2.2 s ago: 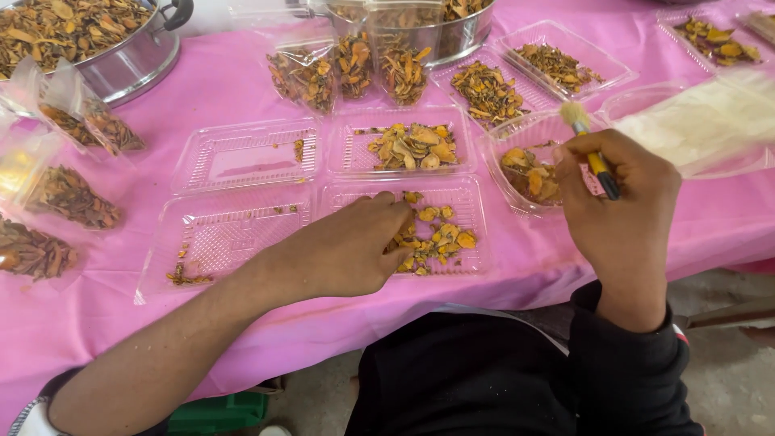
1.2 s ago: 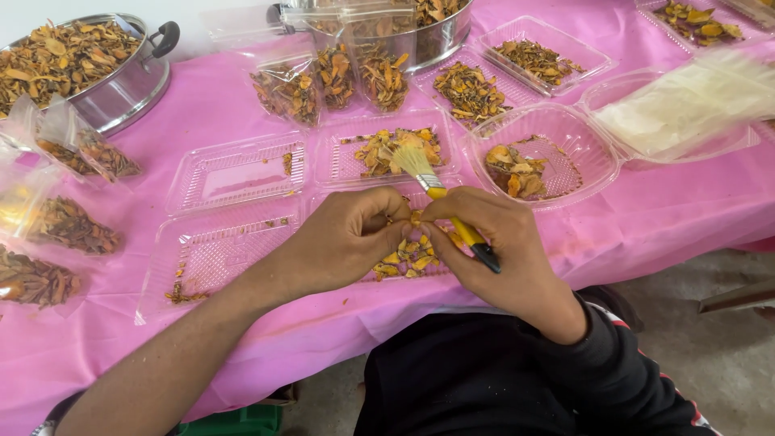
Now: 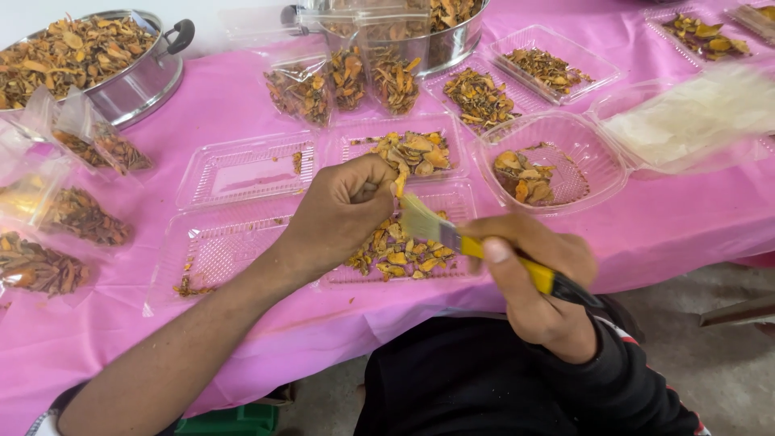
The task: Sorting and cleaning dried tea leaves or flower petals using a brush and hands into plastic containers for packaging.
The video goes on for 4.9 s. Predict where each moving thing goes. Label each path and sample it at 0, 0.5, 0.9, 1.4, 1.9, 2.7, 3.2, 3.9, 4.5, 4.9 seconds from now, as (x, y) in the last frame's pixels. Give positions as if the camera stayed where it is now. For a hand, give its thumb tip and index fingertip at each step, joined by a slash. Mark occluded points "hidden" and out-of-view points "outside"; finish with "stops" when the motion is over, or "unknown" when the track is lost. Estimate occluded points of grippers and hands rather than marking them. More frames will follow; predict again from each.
yellow-handled paintbrush: (487, 251) (460, 211) (461, 212) (522, 205) (468, 256) (583, 129) (471, 194) (460, 194) (479, 204) (517, 222)
dried yellow-orange slice: (401, 182) (421, 210) (430, 212) (406, 189) (394, 176) hidden hidden hidden hidden hidden
dried yellow-orange slice: hidden hidden hidden hidden hidden hidden hidden (423, 215) (409, 200) (408, 196)
left hand: (390, 192)/(379, 208) (420, 212)/(424, 222) (430, 225)/(428, 226) (402, 221)/(387, 216) (397, 206)/(382, 204) (420, 229)/(409, 242) (420, 236)/(404, 254) (417, 216)/(415, 228) (395, 206)/(382, 216) (391, 202)/(379, 216)
right hand: (496, 236)/(471, 225) (430, 219)/(420, 210) (440, 207)/(432, 210) (544, 222)/(527, 186) (484, 244)/(455, 233) (536, 146)/(548, 142) (446, 241)/(439, 227) (432, 211)/(437, 217) (456, 222)/(439, 198) (531, 231)/(486, 228)

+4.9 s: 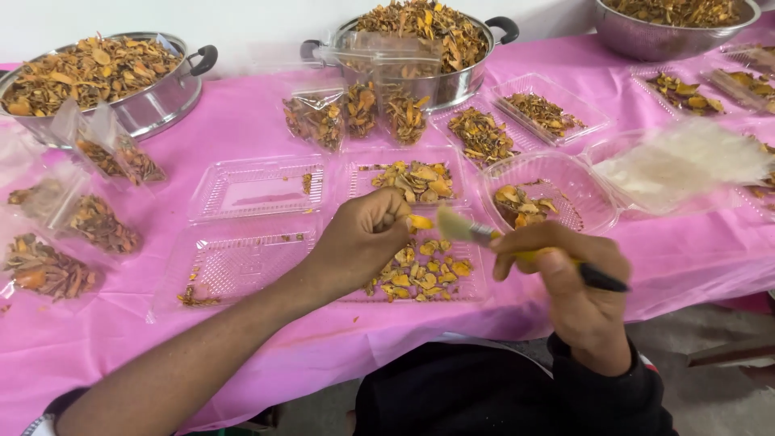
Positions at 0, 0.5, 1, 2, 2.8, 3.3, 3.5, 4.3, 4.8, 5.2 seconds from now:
yellow-handled paintbrush: (523, 251) (459, 238) (478, 245) (509, 225) (548, 185) (564, 251) (508, 283) (469, 230) (468, 239) (527, 257)
dried yellow-orange slice: (419, 222) (425, 237) (430, 240) (419, 223) hidden hidden hidden hidden hidden hidden
dried yellow-orange slice: hidden hidden hidden hidden hidden (422, 236) (417, 224) (424, 227) (439, 239) (428, 226)
left hand: (401, 226)/(391, 239) (414, 234)/(409, 250) (422, 241)/(427, 249) (411, 209)/(405, 230) (416, 287)/(402, 298) (414, 252)/(413, 255) (415, 224)/(406, 235) (419, 222)/(411, 232) (431, 247)/(426, 252) (418, 226)/(399, 244)
right hand: (538, 259)/(494, 255) (431, 265)/(436, 249) (440, 252)/(440, 245) (488, 250)/(474, 239) (522, 188)/(520, 198) (590, 257)/(565, 233) (535, 291)/(504, 269) (452, 243)/(450, 217) (447, 242)/(447, 234) (547, 257)/(527, 235)

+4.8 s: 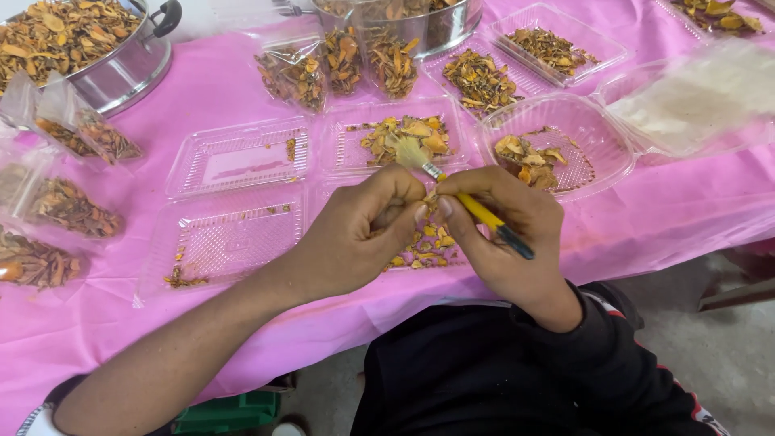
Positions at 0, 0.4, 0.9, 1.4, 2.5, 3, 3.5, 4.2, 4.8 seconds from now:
yellow-handled paintbrush: (464, 199) (531, 216) (521, 188) (569, 120) (466, 192) (522, 198) (475, 239) (480, 201) (515, 234)
dried yellow-orange slice: (431, 200) (418, 186) (417, 193) (521, 133) hidden hidden hidden hidden hidden
dried yellow-orange slice: hidden hidden hidden hidden (434, 201) (418, 190) (402, 181) stops
left hand: (422, 210)/(417, 216) (407, 187)/(386, 209) (409, 195)/(392, 214) (424, 221)/(413, 238) (427, 205)/(419, 217) (406, 196)/(397, 208) (397, 192)/(386, 198) (423, 216)/(430, 216) (397, 176)/(393, 197)
right hand: (439, 203)/(439, 194) (555, 214)/(531, 189) (508, 188)/(488, 178) (527, 122)/(533, 127) (445, 198)/(437, 194) (514, 188)/(497, 183) (481, 244)/(461, 221) (440, 210)/(434, 195) (512, 239)/(487, 205)

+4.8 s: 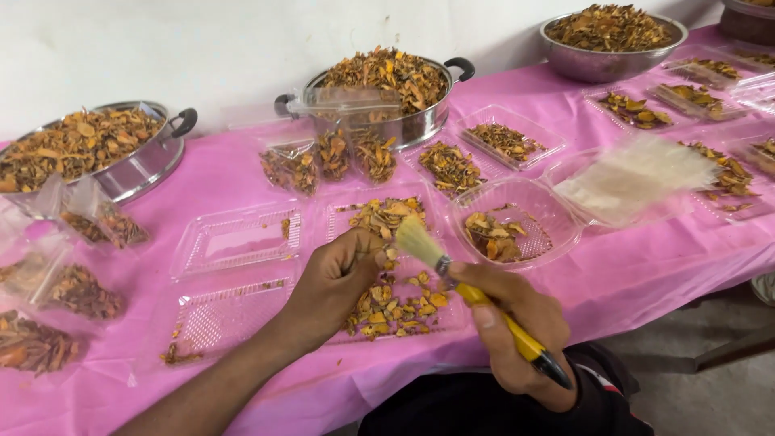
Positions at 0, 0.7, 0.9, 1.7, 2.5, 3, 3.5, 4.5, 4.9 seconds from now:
yellow-handled paintbrush: (477, 300) (514, 226) (530, 205) (475, 256) (460, 263) (458, 267) (442, 276) (436, 277) (474, 278)
dried yellow-orange slice: (390, 257) (492, 217) hidden hidden hidden hidden hidden hidden hidden
dried yellow-orange slice: hidden hidden hidden hidden hidden hidden hidden (406, 280) (395, 260)
left hand: (381, 254)/(379, 271) (398, 301)/(396, 290) (386, 322)/(385, 312) (388, 308)/(374, 319) (370, 266)/(373, 273) (382, 296)/(367, 306) (386, 302)/(365, 311) (401, 285)/(403, 290) (392, 273)/(383, 271)
right hand: (475, 305)/(454, 277) (488, 225)/(486, 204) (505, 208)/(506, 188) (461, 262)/(447, 250) (444, 266)/(434, 263) (441, 272)/(431, 268) (425, 280)/(412, 276) (416, 279)/(408, 274) (445, 286)/(442, 263)

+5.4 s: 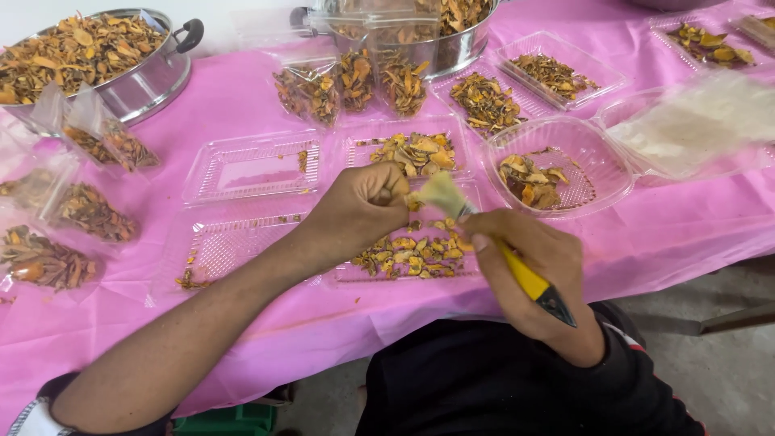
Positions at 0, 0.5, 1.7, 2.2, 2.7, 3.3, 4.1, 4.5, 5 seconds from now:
yellow-handled paintbrush: (496, 249) (476, 236) (507, 213) (562, 173) (476, 229) (473, 238) (478, 257) (477, 248) (531, 250)
dried yellow-orange slice: (412, 201) (440, 236) (420, 209) hidden hidden hidden hidden hidden hidden
dried yellow-orange slice: hidden hidden hidden hidden hidden hidden (444, 241) (442, 224) (426, 210)
left hand: (402, 209)/(390, 211) (436, 232)/(420, 249) (408, 227)/(391, 228) (412, 242)/(389, 252) (391, 256)/(389, 261) (419, 250)/(404, 257) (436, 247)/(436, 249) (437, 222)/(440, 234) (419, 219)/(417, 228)
right hand: (474, 235)/(457, 229) (450, 230)/(445, 228) (481, 207)/(463, 200) (525, 157)/(527, 161) (457, 225)/(445, 221) (446, 238)/(437, 228) (442, 244)/(443, 234) (440, 242)/(444, 236) (520, 241)/(505, 207)

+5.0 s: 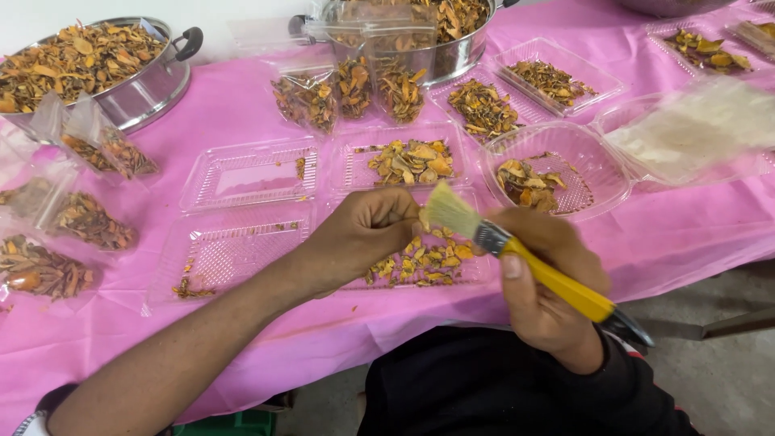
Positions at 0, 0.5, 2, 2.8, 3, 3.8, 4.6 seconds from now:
yellow-handled paintbrush: (528, 260) (533, 272) (492, 248) (515, 296) (516, 284) (570, 200) (482, 254)
dried yellow-orange slice: (424, 219) (426, 219) (442, 233) (417, 215) (414, 216) hidden hidden
dried yellow-orange slice: hidden hidden hidden hidden hidden (390, 232) (435, 239)
left hand: (417, 228)/(415, 237) (425, 223)/(410, 240) (431, 241)/(440, 241) (415, 216)/(405, 231) (410, 217)/(402, 231) (383, 250)/(362, 267) (429, 244)/(431, 258)
right hand: (517, 251)/(502, 218) (504, 262)/(490, 236) (458, 227)/(448, 219) (482, 273)/(480, 247) (482, 257)/(469, 243) (533, 176)/(529, 183) (443, 244)/(442, 238)

